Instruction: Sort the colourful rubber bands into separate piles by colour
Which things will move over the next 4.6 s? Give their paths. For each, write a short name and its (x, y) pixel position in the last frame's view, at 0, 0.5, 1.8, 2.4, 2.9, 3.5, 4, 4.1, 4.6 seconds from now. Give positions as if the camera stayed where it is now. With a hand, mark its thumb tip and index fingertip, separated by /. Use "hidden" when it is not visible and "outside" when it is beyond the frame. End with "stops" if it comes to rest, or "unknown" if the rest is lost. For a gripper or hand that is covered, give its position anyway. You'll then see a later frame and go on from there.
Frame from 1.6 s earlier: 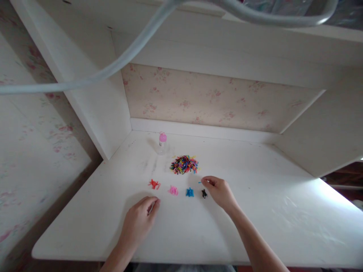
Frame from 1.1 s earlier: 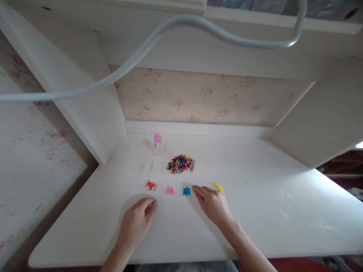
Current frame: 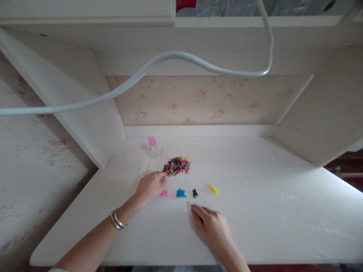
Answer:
pink rubber band: hidden hidden hidden (165, 183) (167, 186) (168, 186) (166, 191) hidden hidden
left hand: (165, 178)/(166, 178) (168, 174)/(169, 176) (165, 185)/(167, 187) (160, 183)/(163, 184) (163, 185)/(164, 188) (166, 185)/(167, 188) (161, 182)/(162, 187) (157, 185)/(158, 191) (157, 186)/(157, 190)

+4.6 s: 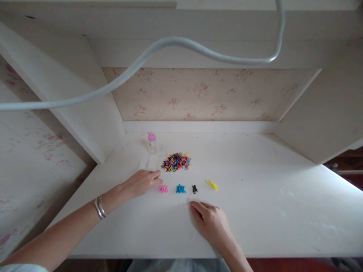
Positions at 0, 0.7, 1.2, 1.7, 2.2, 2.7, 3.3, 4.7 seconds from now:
pink rubber band: hidden hidden (188, 169) (190, 168) (194, 165) (180, 174) (166, 189) hidden
left hand: (157, 182)/(156, 186) (145, 197)/(147, 196) (133, 204)/(134, 205) (135, 206)/(137, 205) (136, 207)/(139, 206) (136, 207)/(139, 207) (138, 206)/(141, 207) (159, 164)/(159, 165)
right hand: (195, 207)/(190, 207) (195, 205)/(189, 206) (189, 169)/(189, 170) (192, 168)/(192, 171) (195, 166)/(194, 167) (181, 174)/(182, 180) (168, 191)/(170, 197) (195, 209)/(192, 217)

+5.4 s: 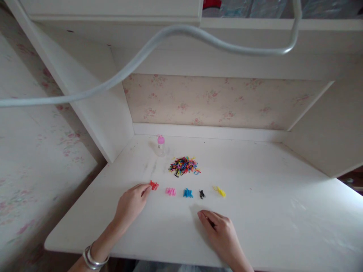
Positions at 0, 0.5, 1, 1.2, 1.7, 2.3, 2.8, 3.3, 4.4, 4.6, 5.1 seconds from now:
black rubber band: hidden (177, 175) (177, 175) (177, 175) (178, 173) (206, 192) (205, 196) hidden hidden hidden hidden
blue rubber band: hidden hidden hidden hidden hidden hidden hidden (192, 172) (186, 191) (186, 191) hidden
left hand: (149, 188)/(151, 187) (144, 200)/(141, 204) (143, 199)/(140, 206) (144, 199)/(140, 206) (145, 200)/(142, 204) (147, 200)/(145, 203) (155, 196)/(152, 201) (194, 178)/(194, 177) (182, 193)/(183, 197) (183, 193)/(184, 198) (165, 207)/(167, 206)
right hand: (202, 213)/(198, 219) (202, 204)/(203, 217) (182, 179)/(181, 177) (180, 177)/(180, 179) (181, 174)/(182, 178) (212, 198)/(208, 199) (211, 200)/(206, 200) (213, 201)/(207, 202) (211, 202)/(206, 202) (211, 202)/(206, 202) (200, 185)/(199, 186)

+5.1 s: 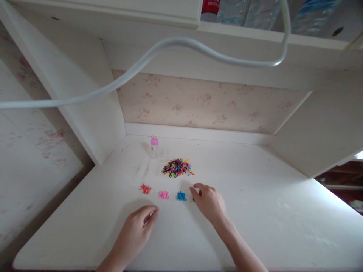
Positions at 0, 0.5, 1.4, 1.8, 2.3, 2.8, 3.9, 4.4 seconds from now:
blue rubber band: hidden (187, 173) (183, 195) hidden hidden hidden hidden hidden
yellow rubber band: hidden hidden hidden hidden (172, 176) (173, 177) (190, 174) (212, 190)
left hand: (158, 213)/(160, 211) (152, 215)/(157, 214) (154, 216)/(159, 215) (158, 211)/(161, 215) (171, 178)/(170, 178) (171, 178)/(170, 180) (189, 174)/(186, 178) (212, 188)/(207, 188)
right hand: (193, 188)/(193, 189) (189, 173)/(189, 178) (186, 197)/(185, 202) (194, 202)/(190, 207) (197, 209)/(193, 215) stops

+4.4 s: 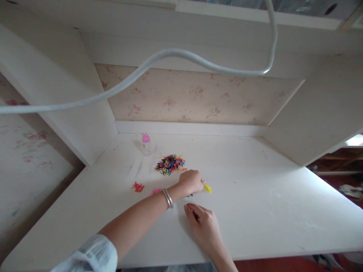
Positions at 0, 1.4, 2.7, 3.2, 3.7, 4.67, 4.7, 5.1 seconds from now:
yellow rubber band: hidden hidden hidden (168, 174) (197, 180) hidden hidden hidden
left hand: (204, 183)/(200, 183) (130, 208)/(125, 223) (129, 209)/(127, 221) (130, 209)/(128, 222) (133, 210)/(129, 224) (161, 179)/(160, 180) (162, 179)/(160, 180) (162, 175)/(161, 179)
right hand: (188, 206)/(183, 213) (187, 169)/(187, 172) (168, 181)/(170, 186) (168, 176)/(170, 178) (200, 181)/(199, 185) (213, 199)/(209, 200) stops

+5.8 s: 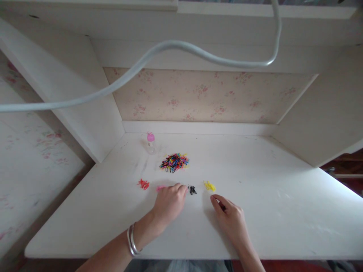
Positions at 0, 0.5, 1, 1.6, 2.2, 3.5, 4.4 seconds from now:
black rubber band: hidden hidden hidden (171, 171) (190, 177) (194, 191) (194, 191)
blue rubber band: hidden hidden hidden hidden (169, 175) (174, 173) (179, 187)
left hand: (184, 190)/(184, 193) (188, 193)/(190, 196) (151, 199)/(153, 199) (142, 205)/(145, 204) (143, 204)/(146, 205) (175, 174)/(172, 177) (179, 191)/(180, 196)
right hand: (214, 198)/(210, 199) (213, 198)/(210, 199) (201, 195)/(198, 197) (172, 172)/(174, 176) (193, 177)/(195, 187) (206, 201)/(200, 201) (204, 201)/(199, 201)

